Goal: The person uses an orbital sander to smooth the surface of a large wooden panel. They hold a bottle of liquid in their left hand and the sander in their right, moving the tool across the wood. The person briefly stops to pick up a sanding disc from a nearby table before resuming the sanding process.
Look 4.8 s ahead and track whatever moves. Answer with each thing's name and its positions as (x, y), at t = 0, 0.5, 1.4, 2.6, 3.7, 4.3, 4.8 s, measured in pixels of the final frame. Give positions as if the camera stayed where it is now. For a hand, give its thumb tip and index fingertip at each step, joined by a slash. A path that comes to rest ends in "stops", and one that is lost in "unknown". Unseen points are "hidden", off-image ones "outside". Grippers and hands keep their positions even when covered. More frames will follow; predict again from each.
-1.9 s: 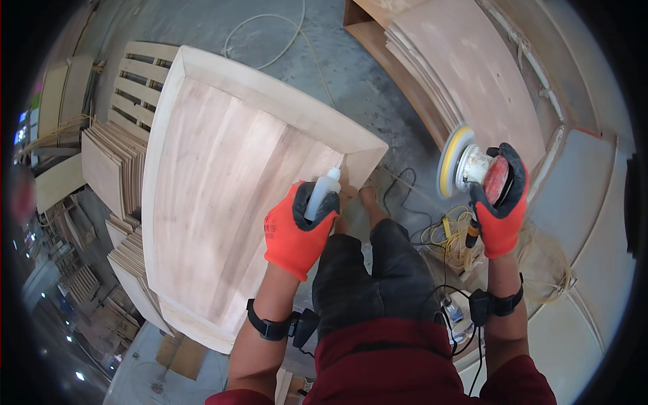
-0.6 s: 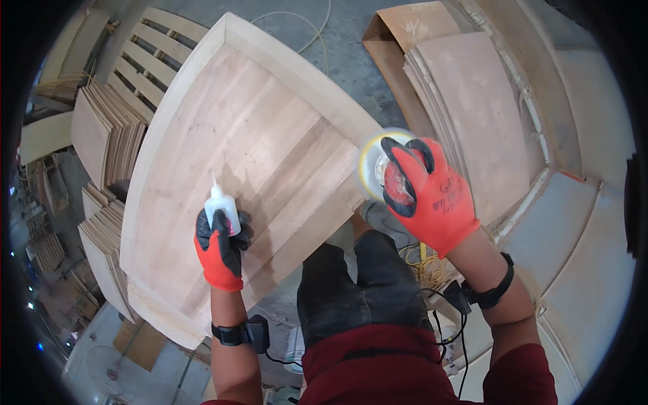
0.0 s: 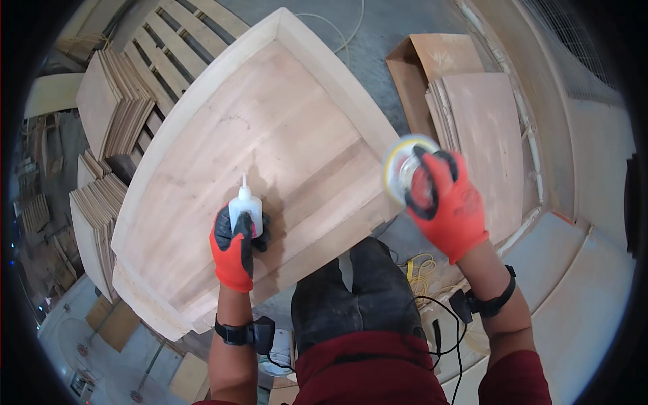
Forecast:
orbital sander with red top and yellow pad: (413, 175) (348, 148) (290, 107) (274, 130) (245, 241) (234, 230) (269, 239)
small white glue bottle: (245, 210) (253, 214) (220, 219) (179, 263) (167, 284) (170, 307) (168, 311)
left hand: (240, 212)/(246, 203) (251, 216)/(255, 209) (220, 222)/(226, 213) (174, 266)/(175, 255) (162, 289)/(167, 275) (164, 311)/(168, 299) (165, 317)/(167, 304)
right hand: (412, 209)/(415, 161) (366, 168)/(342, 130) (306, 125)/(286, 87) (292, 141)/(265, 91) (262, 253)/(231, 221) (246, 241)/(217, 206) (280, 251)/(254, 218)

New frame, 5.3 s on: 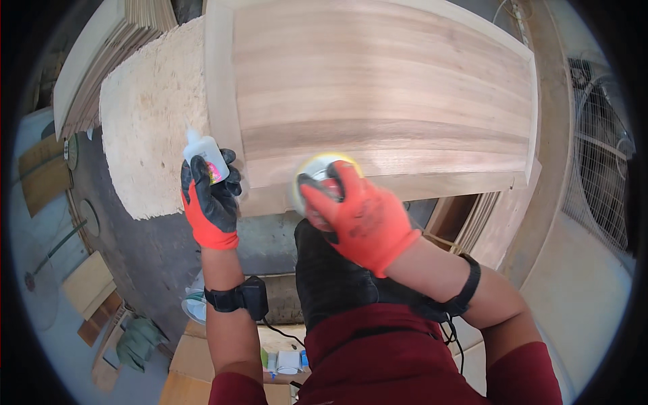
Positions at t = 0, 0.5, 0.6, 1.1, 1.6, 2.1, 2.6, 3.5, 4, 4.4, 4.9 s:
orbital sander with red top and yellow pad: (324, 189) (419, 184) (401, 180) (282, 182) (396, 168) (478, 165) (500, 163) (215, 108) (339, 116) (395, 114) (354, 9)
small white glue bottle: (206, 158) (206, 158) (205, 161) (185, 193) (208, 189) (191, 186) (203, 187) (168, 185) (178, 166) (192, 152) (215, 156)
left hand: (192, 159)/(207, 143) (193, 160)/(210, 145) (190, 166)/(207, 150) (175, 196)/(187, 181) (192, 194)/(201, 180) (182, 189)/(194, 178) (192, 190)/(201, 177) (158, 186)/(170, 175) (167, 165)/(182, 156) (184, 152)/(197, 144) (212, 159)/(216, 147)
right hand: (331, 218)/(311, 186) (423, 208)/(424, 164) (411, 211)/(406, 167) (304, 204)/(268, 175) (407, 191)/(394, 153) (476, 184)/(492, 147) (501, 173)/(518, 147) (227, 117)/(212, 80) (350, 135)/(348, 85) (398, 137)/(407, 83) (359, 19)/outside

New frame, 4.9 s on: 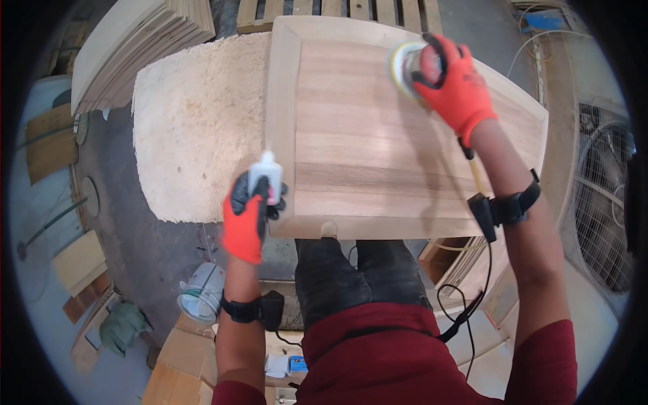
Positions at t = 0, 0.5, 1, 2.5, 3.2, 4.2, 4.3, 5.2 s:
orbital sander with red top and yellow pad: (418, 68) (451, 145) (411, 161) (384, 118) (366, 31) (373, 70) (347, 73) (521, 123)
small white glue bottle: (265, 179) (328, 194) (318, 193) (232, 175) (225, 178) (218, 179) stops
left hand: (264, 182)/(265, 170) (329, 211)/(318, 190) (324, 207)/(309, 189) (231, 176)/(236, 168) (219, 177)/(226, 170) (206, 181)/(217, 177) stops
right hand: (420, 79)/(430, 38) (453, 159)/(465, 121) (416, 182)/(424, 135) (394, 140)/(388, 92) (373, 44)/(377, 4) (386, 94)/(385, 60) (362, 93)/(353, 64) (515, 126)/(534, 109)

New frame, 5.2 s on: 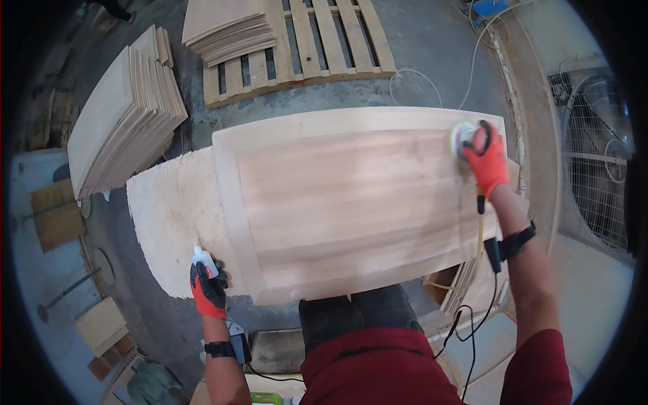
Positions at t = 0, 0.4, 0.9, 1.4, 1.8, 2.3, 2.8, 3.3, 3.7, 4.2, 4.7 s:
orbital sander with red top and yellow pad: (470, 142) (278, 217) (410, 148) (485, 192) (498, 122) (494, 234) (375, 269) (303, 267) (438, 198) (411, 128) (423, 109)
small white glue bottle: (205, 262) (207, 258) (216, 252) (267, 222) (261, 217) (263, 209) (202, 245) (192, 258) (197, 262) stops
left hand: (198, 262)/(209, 258) (202, 258)/(209, 250) (210, 250)/(217, 243) (257, 221)/(267, 217) (252, 216)/(261, 213) (250, 209)/(261, 204) (199, 244)/(204, 239) (207, 259)/(181, 248) (298, 260)/(266, 235) (347, 239)/(325, 215) (341, 241)/(318, 217)
right hand: (464, 148)/(482, 121) (286, 235)/(273, 206) (413, 161)/(423, 127) (482, 205)/(493, 175) (497, 133)/(508, 111) (487, 242)/(506, 220) (376, 285)/(380, 253) (315, 284)/(305, 256) (434, 209)/(449, 176) (410, 138)/(418, 108) (422, 122)/(431, 94)

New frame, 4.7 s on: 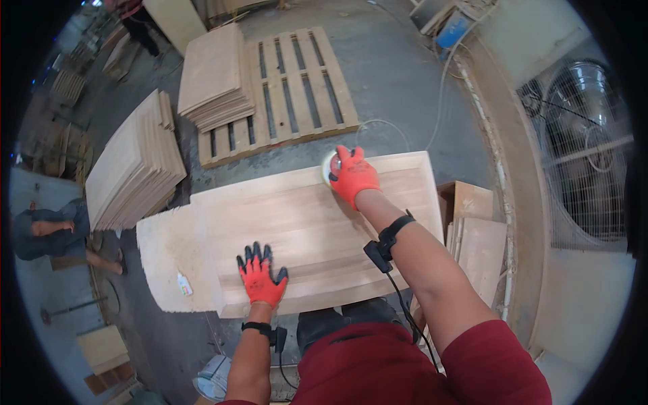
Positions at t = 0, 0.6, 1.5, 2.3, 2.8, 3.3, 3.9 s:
orbital sander with red top and yellow pad: (335, 166) (422, 188) (367, 274) (415, 327) (418, 314) (430, 321) (396, 270)
large framed wooden panel: (322, 233) (322, 233) (322, 233) (342, 222) (354, 215) (318, 218) (314, 230)
left hand: (285, 273)/(267, 255) (279, 275)/(261, 255) (281, 213)/(268, 188) (286, 194)/(278, 183) (266, 281)/(265, 250) (310, 301)/(314, 285) (263, 307)/(244, 294)
right hand: (334, 177)/(342, 152) (420, 195)/(436, 173) (364, 287)/(372, 263) (411, 329)/(437, 319) (413, 323)/(435, 302) (429, 328)/(446, 305) (397, 280)/(411, 252)

